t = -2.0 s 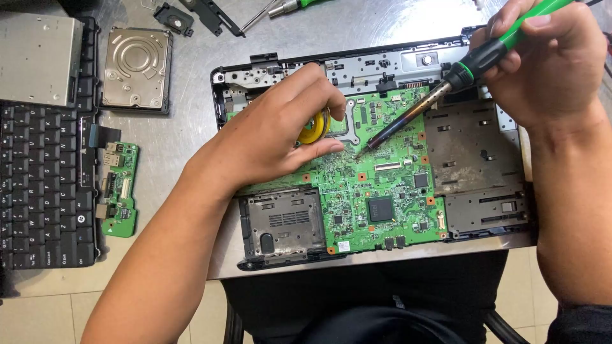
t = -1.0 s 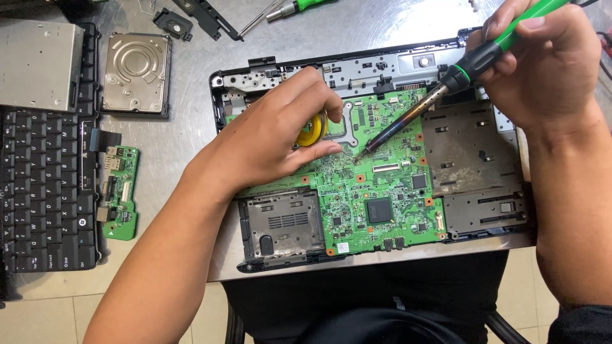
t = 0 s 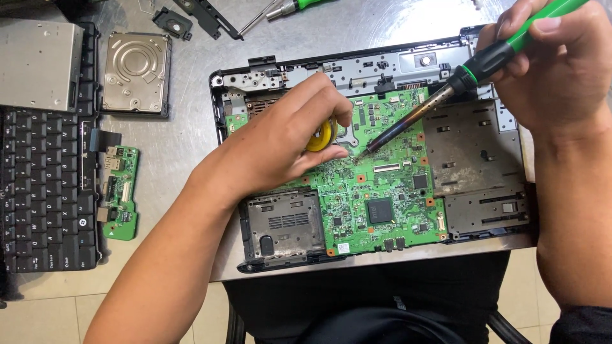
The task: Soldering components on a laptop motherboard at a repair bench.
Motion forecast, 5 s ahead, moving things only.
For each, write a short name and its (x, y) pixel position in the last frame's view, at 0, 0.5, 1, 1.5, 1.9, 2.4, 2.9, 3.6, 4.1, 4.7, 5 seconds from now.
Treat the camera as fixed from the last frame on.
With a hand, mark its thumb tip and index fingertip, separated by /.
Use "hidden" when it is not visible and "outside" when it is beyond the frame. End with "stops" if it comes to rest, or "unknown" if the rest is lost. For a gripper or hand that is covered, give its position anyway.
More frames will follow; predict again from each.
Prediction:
green and black soldering iron: (466, 77) (469, 80) (477, 95) stops
yellow solder wire spool: (318, 134) (317, 133) (319, 137) (316, 137) (316, 137) (318, 140) (318, 140) (313, 143) (266, 108) (245, 93) hidden
left hand: (347, 152)/(342, 124) (346, 151)/(340, 124) (346, 152)/(341, 124) (342, 153)/(340, 125) (340, 156)/(341, 125) (338, 157)/(345, 128) (339, 156)/(344, 127) (339, 165)/(331, 130) (317, 125)/(276, 102) (285, 95)/(265, 83) (294, 114)/(285, 116)
right hand: (543, 27)/(507, 33) (545, 29)/(511, 36) (569, 49)/(545, 49) (567, 50)/(546, 46) (567, 51)/(547, 50) (571, 53)/(547, 53) (572, 58)/(545, 57) stops

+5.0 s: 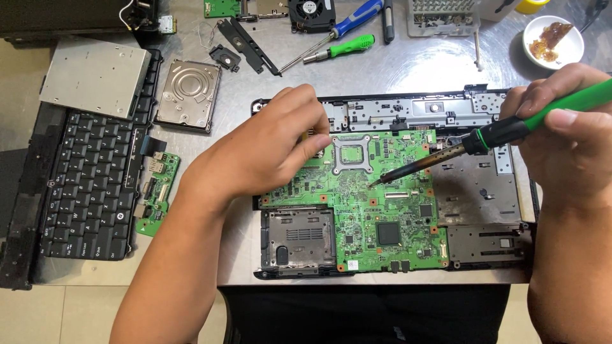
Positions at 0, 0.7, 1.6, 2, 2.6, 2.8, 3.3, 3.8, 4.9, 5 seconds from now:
green and black soldering iron: (476, 141) (477, 141) (477, 146) (477, 146) (477, 145) (476, 146) (478, 157) (478, 164) stops
left hand: (327, 139)/(319, 140) (356, 180)/(348, 175) (354, 184)/(354, 179) stops
right hand: (553, 117)/(533, 116) (551, 119)/(531, 113) (551, 125)/(531, 119) (554, 126)/(534, 120) (553, 127)/(534, 119) (554, 127)/(533, 119) (560, 147)/(536, 136) (561, 160)/(539, 147) stops

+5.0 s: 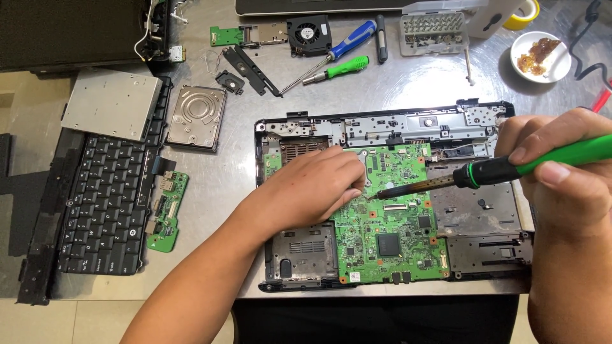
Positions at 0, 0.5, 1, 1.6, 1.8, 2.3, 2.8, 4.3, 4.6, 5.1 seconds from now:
green and black soldering iron: (468, 176) (468, 175) (468, 176) (505, 158) (592, 117) outside outside outside outside (542, 126)
left hand: (356, 194)/(352, 190) (355, 194)/(353, 190) (356, 196)/(353, 192) (355, 194)/(353, 190) (357, 186)/(349, 183) (354, 180)/(351, 181) (343, 176)/(337, 177) (343, 178)/(339, 177) (346, 178)/(339, 180) (350, 185)/(347, 184)
right hand: (543, 172)/(525, 159) (544, 171)/(524, 158) (543, 171)/(524, 158) (604, 147)/(579, 137) outside outside outside outside outside outside/(597, 129)

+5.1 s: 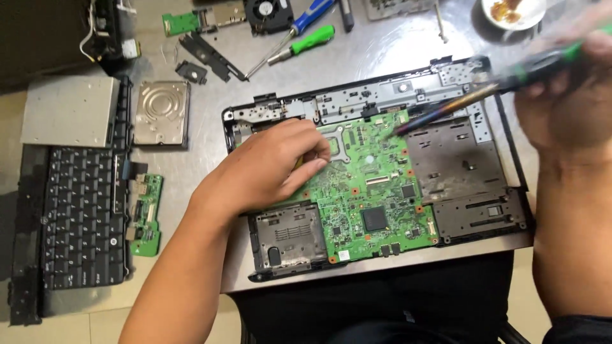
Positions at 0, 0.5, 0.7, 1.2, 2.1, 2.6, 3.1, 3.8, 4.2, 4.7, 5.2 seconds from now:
green and black soldering iron: (514, 75) (439, 112) stops
right hand: (584, 34)/(569, 70) (484, 71)/(477, 82) (486, 70)/(480, 79) (480, 73)/(474, 81) (476, 79)/(473, 85) (481, 77)/(478, 83) (481, 76)/(478, 83) (480, 76)/(478, 82) (480, 75)/(476, 81) (478, 75)/(474, 82) (483, 75)/(479, 81)

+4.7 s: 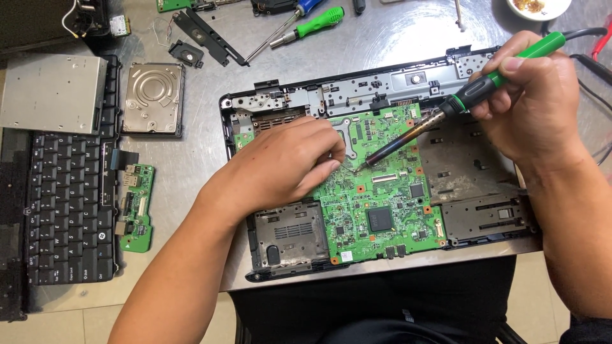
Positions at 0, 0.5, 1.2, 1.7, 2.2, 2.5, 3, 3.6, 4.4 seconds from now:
left hand: (335, 164)/(331, 161) (335, 163)/(333, 160) (335, 164)/(332, 161) (333, 163)/(331, 160) (330, 157)/(326, 155) (324, 155)/(321, 154) (329, 157)/(325, 155) (329, 159)/(323, 159) (334, 164)/(330, 161)

